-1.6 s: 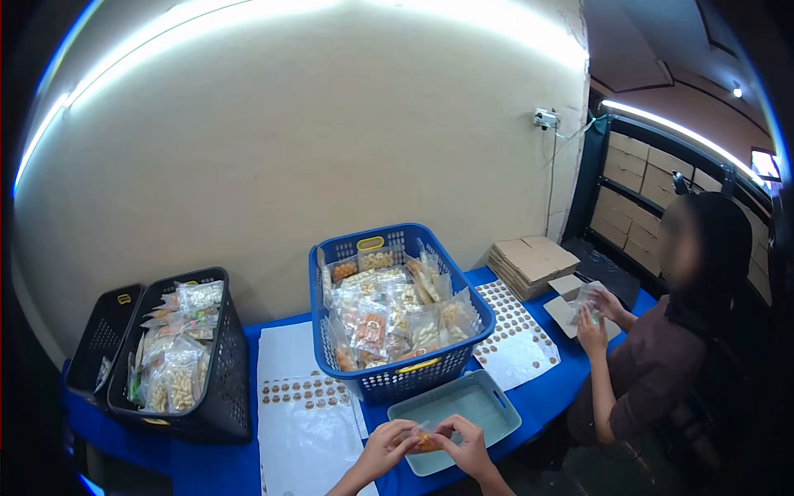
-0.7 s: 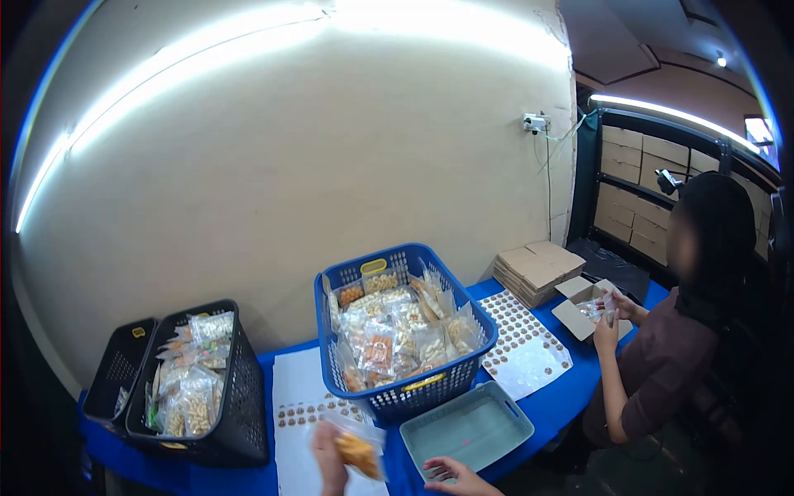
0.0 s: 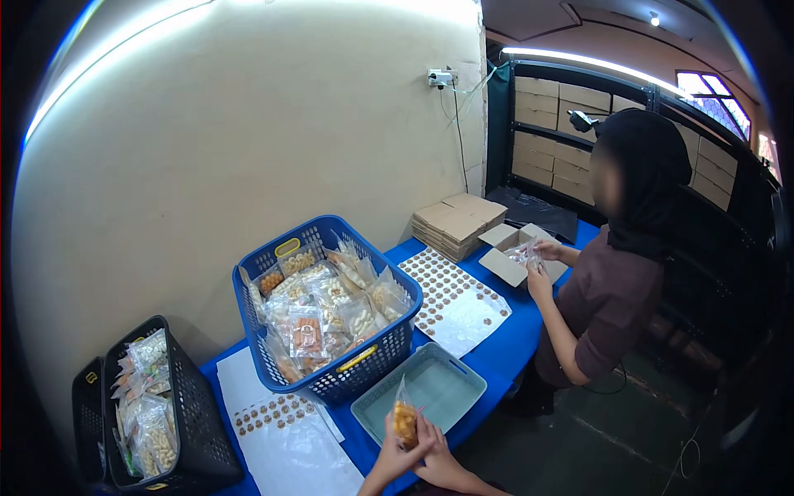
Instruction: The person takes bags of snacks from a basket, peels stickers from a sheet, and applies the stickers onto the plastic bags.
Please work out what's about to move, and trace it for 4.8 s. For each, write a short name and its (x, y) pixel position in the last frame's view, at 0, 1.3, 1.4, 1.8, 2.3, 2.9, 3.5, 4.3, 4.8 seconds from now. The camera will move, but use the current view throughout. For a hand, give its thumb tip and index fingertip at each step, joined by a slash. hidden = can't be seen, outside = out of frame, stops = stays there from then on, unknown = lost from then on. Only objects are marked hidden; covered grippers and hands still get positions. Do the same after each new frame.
clear bag of yellow-orange snacks: (404, 420) (378, 386) (394, 355) (324, 357) stops
clear bag of multicolored candies: (156, 381) (156, 381) (156, 381) (156, 381) (156, 381) (156, 381) (156, 381) (132, 374) (121, 403)
clear bag of cream-colored puffs: (154, 449) (154, 449) (154, 449) (154, 449) (154, 449) (153, 438) (147, 429) (151, 455) (151, 455)
left hand: (432, 444)/(405, 412) (359, 454)/(353, 437) (351, 460)/(347, 445) (306, 480)/(304, 471) (234, 489)/(230, 482) (164, 448)/(151, 432) (149, 447)/(131, 423) (129, 396)/(123, 390) (122, 422)/(111, 413)
right hand: (405, 457)/(420, 414) (391, 420)/(390, 419) (398, 398)/(393, 392) (347, 361)/(350, 372) (357, 464)/(361, 463) outside/(348, 480) outside/(345, 489) outside/(343, 488) outside/(344, 483)

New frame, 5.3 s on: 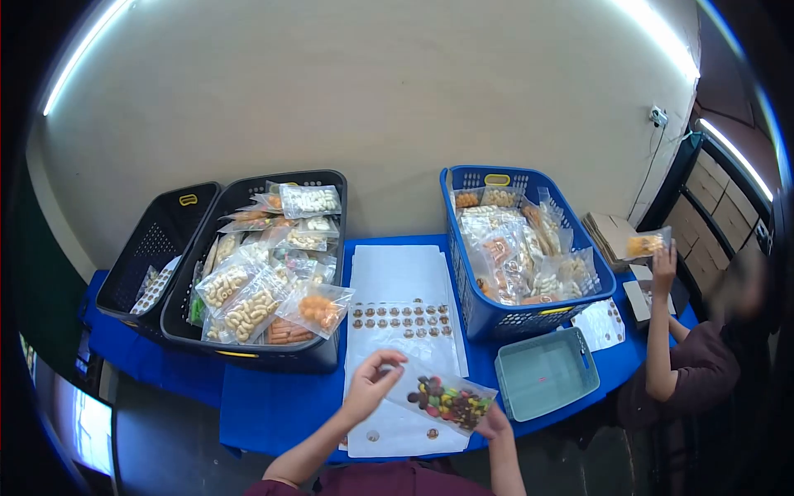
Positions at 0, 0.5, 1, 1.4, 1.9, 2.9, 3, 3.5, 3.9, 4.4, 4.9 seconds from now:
clear bag of multicolored candies: (444, 399) (429, 390) (354, 393) (352, 402) (356, 402) (334, 423) (333, 423) (329, 421) (307, 427) (305, 425) (414, 388)
round brown sticker: hidden hidden (409, 334) (409, 334) (409, 334) hidden hidden hidden (412, 333) (402, 343) (460, 358)
left hand: (401, 372)/(403, 361) (427, 395)/(422, 377) (365, 402)/(362, 399) (364, 411)/(358, 406) (369, 417)/(364, 404) (348, 434)/(338, 422) (347, 435)/(338, 423) (342, 434)/(329, 419) (322, 439)/(314, 430) (318, 436)/(312, 428) (424, 394)/(412, 382)
right hand: (486, 392)/(458, 391) (446, 397)/(434, 396) (412, 370)/(412, 366) (405, 344)/(412, 329) (406, 344)/(411, 333) (408, 345)/(412, 333) (407, 345)/(412, 331) (405, 347)/(413, 332) (408, 345)/(413, 331) (406, 345)/(407, 339) (465, 355)/(464, 353)

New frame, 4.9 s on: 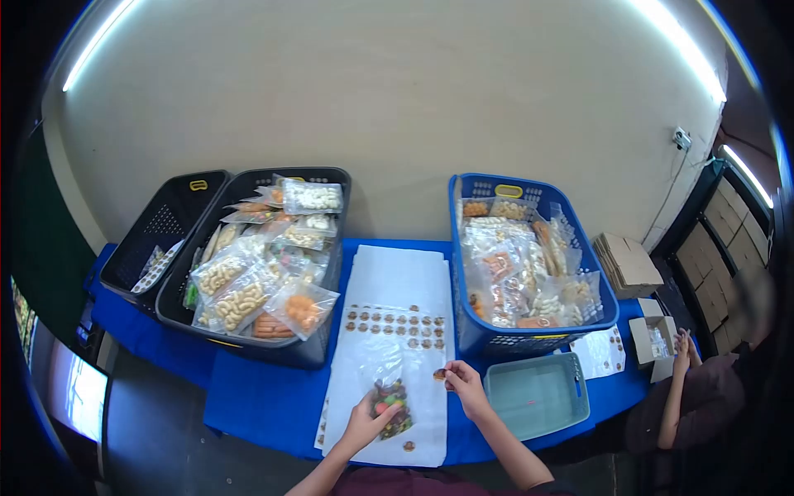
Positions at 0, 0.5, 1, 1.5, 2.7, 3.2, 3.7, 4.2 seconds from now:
clear bag of multicolored candies: (388, 399) (504, 395) (518, 400) (519, 404) (554, 406) (540, 410) (517, 407) (484, 400)
round brown sticker: (440, 374) (518, 405) (526, 407) (521, 410) (553, 405) (542, 412) (517, 415) (486, 407)
left hand: (397, 407)/(388, 393) (498, 397)/(499, 397) (510, 404)/(509, 403) (516, 413)/(513, 407) (552, 413)/(545, 399) (536, 410)/(533, 411) (517, 412)/(513, 406) (488, 405)/(482, 401)
right hand: (446, 372)/(445, 370) (526, 405)/(526, 397) (533, 405)/(539, 386) (538, 408)/(541, 390) (561, 400)/(556, 400) (550, 400)/(542, 402) (523, 413)/(519, 400) (491, 415)/(486, 401)

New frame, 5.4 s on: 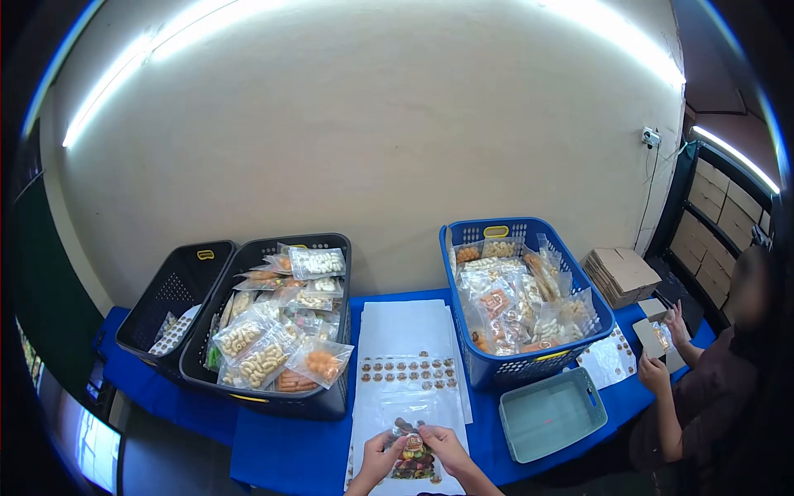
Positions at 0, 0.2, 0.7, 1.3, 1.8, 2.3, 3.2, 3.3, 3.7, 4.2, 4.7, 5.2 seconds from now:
clear bag of multicolored candies: (412, 444) (405, 445) (393, 452) (400, 459) (390, 448) (355, 451) (303, 462) (320, 457) (416, 444) (456, 444) (464, 446) (441, 441)
round brown sticker: (413, 441) (405, 443) (393, 452) (400, 455) (392, 447) hidden hidden hidden hidden hidden hidden hidden
left hand: (403, 437)/(407, 438) (397, 439)/(398, 443) (387, 452)/(389, 450) (403, 467)/(400, 458) (382, 445)/(386, 444) (334, 426)/(345, 434) (285, 438)/(289, 443) (302, 437)/(299, 436) (416, 452)/(416, 439) (456, 436)/(457, 440) (454, 422)/(452, 429) (407, 419)/(418, 424)
right hand: (420, 429)/(411, 436) (412, 441)/(408, 439) (399, 451)/(396, 451) (403, 449)/(404, 448) (390, 452)/(395, 443) (366, 463)/(377, 445) (324, 468)/(332, 470) (344, 462)/(347, 465) (417, 448)/(418, 448) (463, 447)/(473, 447) (484, 460)/(488, 462) (525, 469)/(524, 477)

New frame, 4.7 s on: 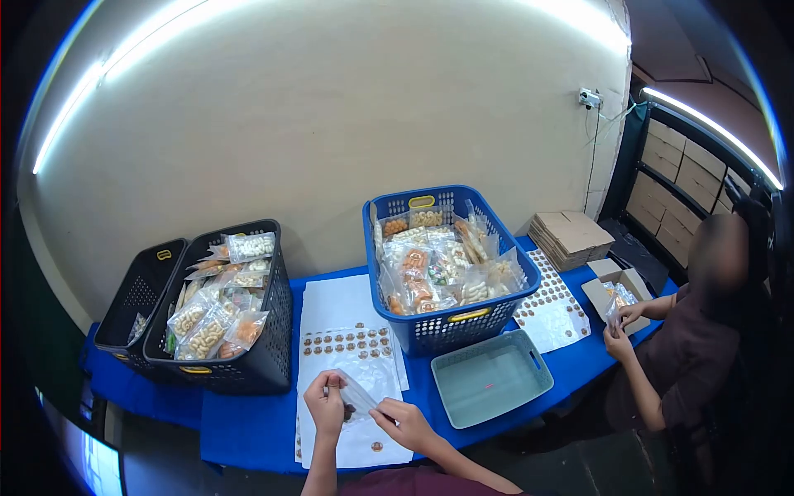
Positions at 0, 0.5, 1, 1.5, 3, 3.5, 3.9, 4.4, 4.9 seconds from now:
clear bag of multicolored candies: (352, 397) (339, 394) (421, 411) (503, 396) hidden hidden hidden hidden hidden
clear bag of orange ball snacks: (247, 330) (247, 330) (247, 330) (247, 330) (247, 330) (247, 330) (252, 329) (382, 383) (300, 372)
left hand: (336, 371)/(341, 380) (303, 370)/(314, 377) (413, 394)/(435, 388) (501, 421)/(497, 422) (419, 391)/(393, 358) (265, 378)/(261, 368) (277, 355)/(259, 340) (388, 434)/(385, 406) (299, 373)/(303, 368)
right hand: (374, 413)/(382, 417) (435, 431)/(437, 440) (456, 432)/(442, 430) (521, 413)/(509, 416) (516, 414)/(516, 424) (453, 417)/(445, 406) (465, 426)/(463, 416) (395, 394)/(387, 390) (326, 416)/(323, 410)

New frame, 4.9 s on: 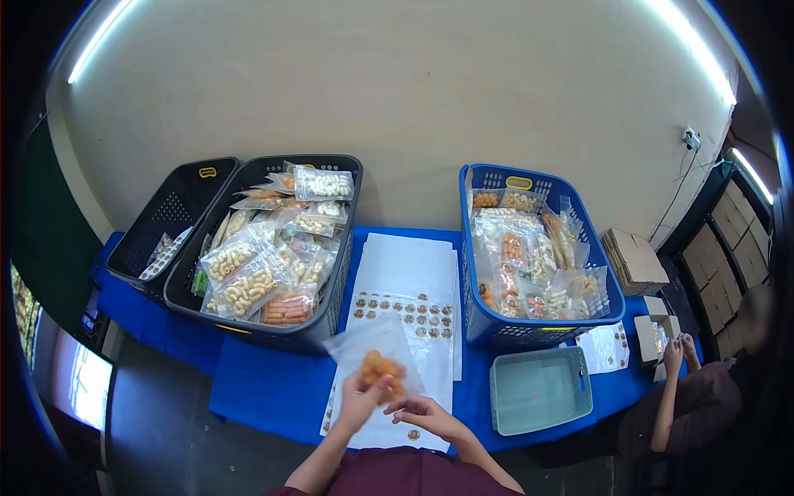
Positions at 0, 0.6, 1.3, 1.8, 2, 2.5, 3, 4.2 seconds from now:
clear bag of orange ball snacks: (377, 363) (295, 283) (295, 275) (296, 276) (297, 275) (298, 279) (295, 281) (390, 362)
round brown sticker: (421, 332) (421, 332) (421, 332) (421, 332) (421, 332) (416, 339) (411, 357) (398, 365)
left hand: (388, 375)/(391, 366) (291, 275)/(293, 263) (299, 280)/(301, 269) (301, 281)/(303, 267) (303, 282)/(305, 270) (304, 282)/(305, 270) (302, 286)/(301, 272) (381, 351)/(397, 353)
right hand: (397, 417)/(390, 408) (412, 396)/(417, 387) (409, 350)/(428, 330) (411, 348)/(426, 328) (409, 348)/(421, 330) (409, 352)/(413, 342) (407, 374)/(406, 362) (405, 365)/(414, 357)

